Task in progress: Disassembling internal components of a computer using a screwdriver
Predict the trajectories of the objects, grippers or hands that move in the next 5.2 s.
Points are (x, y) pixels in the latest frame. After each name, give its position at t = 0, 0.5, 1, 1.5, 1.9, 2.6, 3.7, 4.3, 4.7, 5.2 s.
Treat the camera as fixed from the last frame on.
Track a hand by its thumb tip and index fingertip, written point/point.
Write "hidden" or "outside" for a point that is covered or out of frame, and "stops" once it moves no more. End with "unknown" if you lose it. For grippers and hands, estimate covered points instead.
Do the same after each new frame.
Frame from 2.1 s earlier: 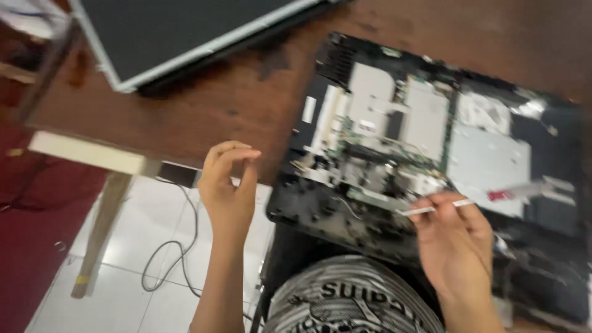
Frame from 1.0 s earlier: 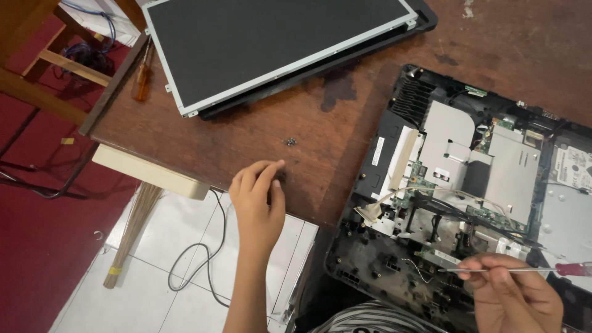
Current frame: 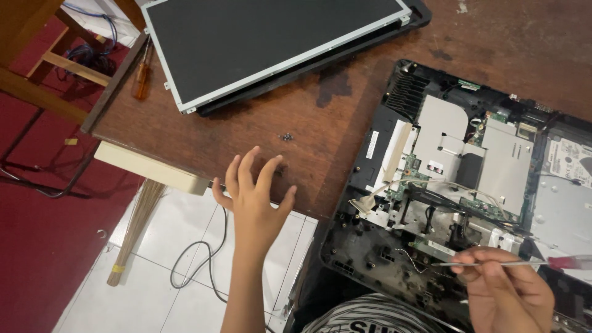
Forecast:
screwdriver with clear and red handle: (546, 263) outside (512, 268) (507, 258) (511, 253) (507, 254) (528, 258) (508, 256) (529, 260) (529, 275)
left hand: (292, 192)/(282, 164) (317, 247)/(321, 230) (437, 287)/(446, 281) (587, 308)/outside (536, 283)/(560, 248) (538, 296)/(557, 267) (589, 284)/outside (564, 287)/(550, 259) (569, 287)/(585, 262) (555, 298)/(552, 276)
right hand: (488, 266)/(479, 252) (589, 283)/(571, 275) (492, 272)/(476, 265) (503, 277)/(483, 268) (504, 270)/(485, 259) (512, 281)/(487, 258) (491, 268)/(488, 275) (488, 264)/(492, 252) (502, 263)/(495, 269) (505, 266)/(505, 277)

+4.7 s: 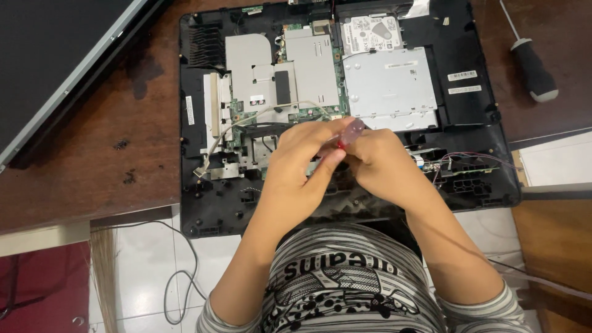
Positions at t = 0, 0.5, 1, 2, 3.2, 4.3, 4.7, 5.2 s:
screwdriver with clear and red handle: (342, 143) (344, 156) (335, 148) (337, 150) (323, 150) (435, 123) (451, 143) (437, 134)
tiny dark screw: hidden hidden hidden hidden hidden (370, 189) (353, 219) (155, 170)
left hand: (347, 152)/(348, 125) (357, 165)/(344, 148) (348, 157)/(328, 158) (347, 159)/(328, 156) (344, 157)/(324, 155) (356, 207)/(351, 182) (351, 224)/(347, 216) (155, 176)/(152, 171)
right hand: (347, 154)/(343, 163) (335, 158)/(340, 167) (333, 156)/(336, 154) (335, 159)/(334, 157) (329, 159)/(328, 159) (405, 157)/(394, 155) (406, 184)/(392, 180) (407, 153)/(401, 147)

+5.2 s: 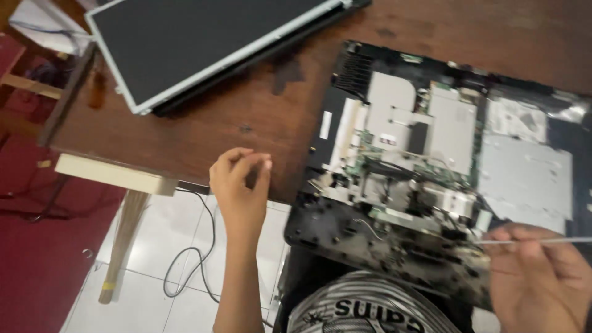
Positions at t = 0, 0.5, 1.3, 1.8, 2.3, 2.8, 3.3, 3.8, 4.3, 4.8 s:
screwdriver with clear and red handle: (574, 240) (517, 240) hidden hidden hidden hidden hidden hidden outside outside
left hand: (267, 164)/(267, 158) (261, 163)/(266, 159) (313, 264)/(299, 239) (310, 259)/(300, 237) (306, 259)/(299, 237) (305, 257)/(298, 236) (306, 257)/(297, 234) (290, 264)/(261, 247) (385, 237)/(388, 218) (400, 232)/(396, 222)
right hand: (526, 244)/(520, 236) (496, 234)/(491, 224) (502, 329)/(489, 322) (439, 327)/(434, 325) outside (449, 320)/(449, 322) (455, 316)/(450, 312) (460, 330)/(456, 323) outside outside

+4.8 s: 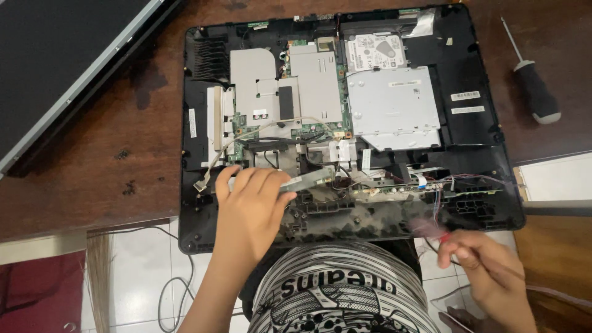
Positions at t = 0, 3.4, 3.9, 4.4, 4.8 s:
screwdriver with clear and red handle: (444, 238) (547, 48) outside outside outside
narrow grey-green circuit board: (303, 181) (525, 71) (528, 87) stops
right hand: (461, 247)/(446, 252) (543, 77)/(554, 87) (581, 77)/(582, 90) (591, 69)/outside outside

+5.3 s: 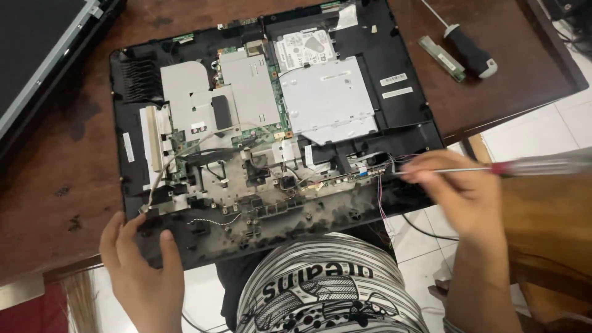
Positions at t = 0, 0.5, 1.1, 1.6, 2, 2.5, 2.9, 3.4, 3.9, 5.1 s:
screwdriver with clear and red handle: (495, 168) (387, 206) (444, 186) (339, 64) (317, 79) (299, 81) (309, 70) (314, 63) (315, 64) (259, 35)
open black computer chassis: (273, 134) (273, 134) (293, 138) (287, 138) (289, 133) (287, 130) stops
grey display cable: (199, 141) (199, 141) (199, 141) (199, 141) (199, 141) (199, 141) (199, 141) (199, 141) (213, 147) (274, 161)
left hand: (162, 236)/(141, 218) (126, 226)/(104, 210) (133, 221)/(128, 184) (139, 209)/(132, 181) (139, 208)/(134, 177) (133, 208)/(125, 181) (135, 208)/(126, 181) (137, 199)/(118, 175) (248, 194)/(260, 180) (211, 89)/(214, 73)
right hand: (418, 172)/(408, 177) (341, 203)/(336, 199) (381, 174)/(363, 168) (310, 93)/(302, 102) (300, 105)/(294, 119) (294, 108)/(290, 123) (295, 101)/(289, 116) (291, 94)/(287, 111) (295, 96)/(292, 114) (242, 68)/(239, 54)

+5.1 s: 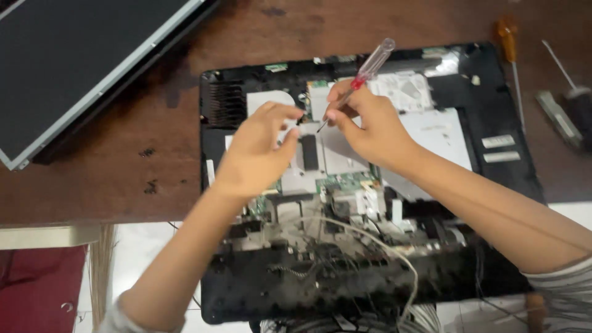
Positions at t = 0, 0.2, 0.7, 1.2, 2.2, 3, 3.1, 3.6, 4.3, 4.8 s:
screwdriver with clear and red handle: (356, 85) (345, 59) (340, 83) (333, 102) (294, 86) (308, 74) (307, 76) (316, 82) (309, 82) (306, 84)
left hand: (295, 133)/(301, 117) (304, 154)/(297, 143) (276, 154)/(291, 153) (283, 151)/(290, 147) (310, 91)/(278, 85) (311, 91)/(308, 91) (318, 86)/(303, 91) (315, 95)/(313, 93) (314, 88)/(325, 85) (312, 95)/(313, 87)
right hand: (330, 114)/(330, 101) (314, 86)/(320, 79) (321, 96)/(317, 110) (316, 109)/(316, 121) (305, 114)/(299, 120) (318, 55)/(301, 39) (305, 73)/(303, 51) (327, 58)/(311, 71) (315, 64)/(297, 75) (306, 74)/(292, 68)

